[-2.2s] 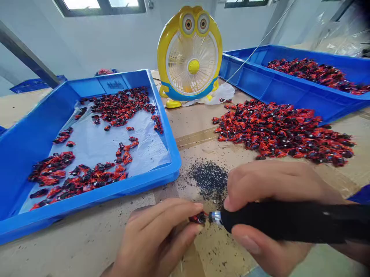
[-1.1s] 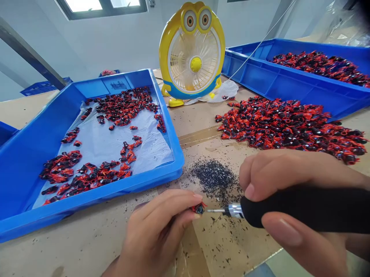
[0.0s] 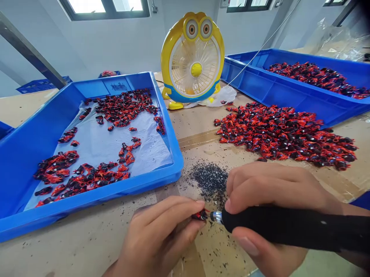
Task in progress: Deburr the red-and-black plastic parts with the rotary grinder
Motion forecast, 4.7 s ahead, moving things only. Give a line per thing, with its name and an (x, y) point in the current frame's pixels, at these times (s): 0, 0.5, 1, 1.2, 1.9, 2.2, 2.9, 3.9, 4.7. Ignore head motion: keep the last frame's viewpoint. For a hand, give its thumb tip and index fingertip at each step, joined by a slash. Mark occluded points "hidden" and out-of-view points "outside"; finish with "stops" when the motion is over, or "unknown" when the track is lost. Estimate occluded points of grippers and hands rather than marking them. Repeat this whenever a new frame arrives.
black rotary grinder: (289, 227) (283, 228) (291, 233) (305, 235) (301, 225) (297, 231) (292, 240) (290, 237) (286, 231)
red-and-black plastic part: (200, 215) (199, 215) (200, 214) (199, 213) (202, 216) (202, 217) (205, 218) (206, 219) (208, 221)
left hand: (199, 216)/(204, 207) (199, 217)/(206, 210) (196, 215)/(205, 208) (198, 215)/(204, 208) (203, 220)/(206, 210) (203, 221)/(205, 209) (204, 223)/(206, 211) (204, 227)/(206, 210) (205, 229)/(208, 212)
right hand: (224, 233)/(229, 214) (225, 238)/(228, 218) (226, 238)/(230, 215) (245, 239)/(247, 222) (248, 228)/(255, 220) (237, 228)/(243, 215) (229, 230)/(241, 219) (229, 234)/(241, 226) (226, 229)/(235, 218)

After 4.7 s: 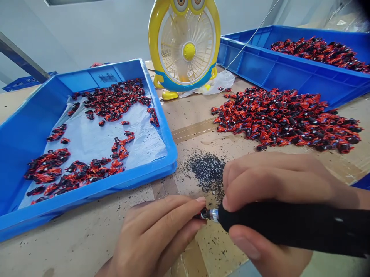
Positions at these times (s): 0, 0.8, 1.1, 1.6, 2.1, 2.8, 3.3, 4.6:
black rotary grinder: (288, 224) (287, 222) (288, 219) (287, 219) (286, 217) (305, 205) (307, 202) (293, 221)
red-and-black plastic part: (203, 213) (201, 211) (200, 210) (198, 209) (199, 209) (195, 208) (197, 208) (197, 211)
left hand: (200, 222)/(204, 204) (199, 222)/(203, 203) (200, 220)/(201, 201) (199, 219)/(199, 200) (202, 217)/(202, 200) (196, 209)/(201, 200) (193, 209)/(199, 201) (194, 215)/(204, 203)
right hand: (221, 222)/(231, 211) (221, 226)/(231, 210) (221, 218)/(234, 205) (221, 222)/(231, 207) (218, 224)/(230, 209) (230, 261)/(253, 214) (281, 203)/(259, 200) (232, 215)/(240, 209)

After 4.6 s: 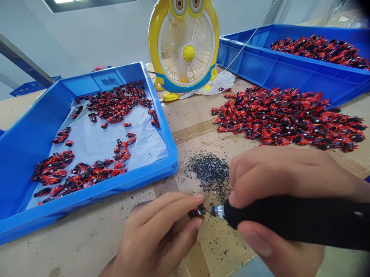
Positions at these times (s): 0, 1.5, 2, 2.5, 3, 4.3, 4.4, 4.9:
black rotary grinder: (290, 219) (283, 215) (312, 205) (315, 195) (307, 195) (296, 202) (293, 202) (288, 205)
left hand: (195, 215)/(204, 203) (194, 212)/(201, 203) (196, 213)/(199, 202) (197, 212)/(199, 196) (197, 213)/(198, 203) (200, 213)/(203, 202) (201, 213)/(203, 200) (204, 221)/(208, 203)
right hand: (231, 214)/(238, 208) (215, 222)/(225, 207) (247, 207)/(252, 199) (249, 199)/(260, 195) (246, 198)/(257, 194) (235, 200)/(239, 198) (227, 201)/(233, 198) (218, 212)/(225, 205)

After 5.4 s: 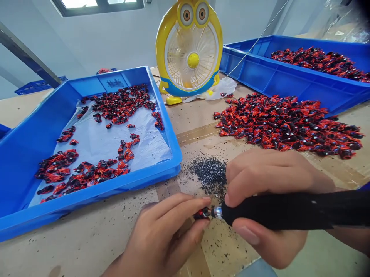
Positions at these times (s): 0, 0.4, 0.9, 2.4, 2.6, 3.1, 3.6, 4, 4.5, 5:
black rotary grinder: (289, 211) (290, 203) (289, 202) (283, 193) (283, 198) (285, 192) (282, 192) (287, 186) (290, 183) (290, 182)
right hand: (224, 216)/(229, 207) (222, 214)/(232, 207) (225, 211)/(235, 206) (215, 211)/(222, 200) (213, 217)/(218, 203) (220, 207)/(230, 197) (223, 197)/(234, 194) (227, 195)/(240, 192) (236, 196)/(251, 193) (230, 195)/(246, 192)

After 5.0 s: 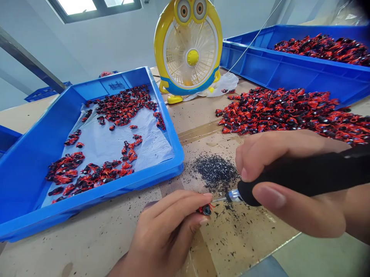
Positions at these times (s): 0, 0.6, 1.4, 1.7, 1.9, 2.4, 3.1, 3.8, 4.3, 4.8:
black rotary grinder: (299, 175) (301, 170) (310, 172) (310, 170) (310, 170) (309, 168) (311, 175) (308, 190) (309, 191) hidden
red-and-black plastic part: (205, 209) (205, 209) (207, 217) (207, 215) (205, 213) (204, 212) (198, 205) (203, 210) (198, 203) (200, 204)
left hand: (207, 213)/(215, 203) (209, 214)/(216, 203) (201, 217)/(215, 206) (202, 214)/(215, 203) (201, 216)/(214, 203) (199, 214)/(210, 200) (185, 209)/(210, 202) (199, 209)/(210, 197) (196, 206)/(206, 194) (197, 207)/(209, 193)
right hand: (235, 191)/(252, 187) (254, 183)/(257, 176) (266, 180)/(261, 175) (262, 176)/(260, 173) (256, 174)/(264, 175) (252, 177)/(259, 176) (253, 213)/(263, 183) unknown

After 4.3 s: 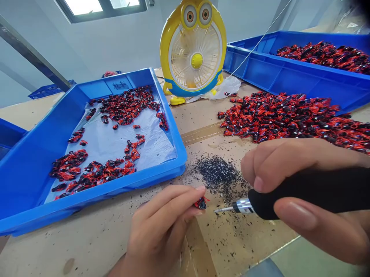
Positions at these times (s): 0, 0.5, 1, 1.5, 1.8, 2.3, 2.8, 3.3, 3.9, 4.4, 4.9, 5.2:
black rotary grinder: (306, 192) (308, 195) (295, 197) (290, 194) (289, 191) (290, 194) (313, 192) (314, 191) (304, 200) (300, 210) (300, 208) (303, 210)
red-and-black plastic part: (200, 203) (202, 204) (207, 207) (205, 206) (205, 206) (206, 207) (207, 209) stops
left hand: (198, 206)/(207, 194) (199, 207)/(211, 193) (208, 213)/(215, 197) (207, 214)/(215, 196) (206, 213)/(212, 195) (208, 215)/(212, 197) (208, 212)/(214, 200) (212, 213)/(216, 201) (213, 212)/(216, 202) (212, 216)/(216, 202) stops

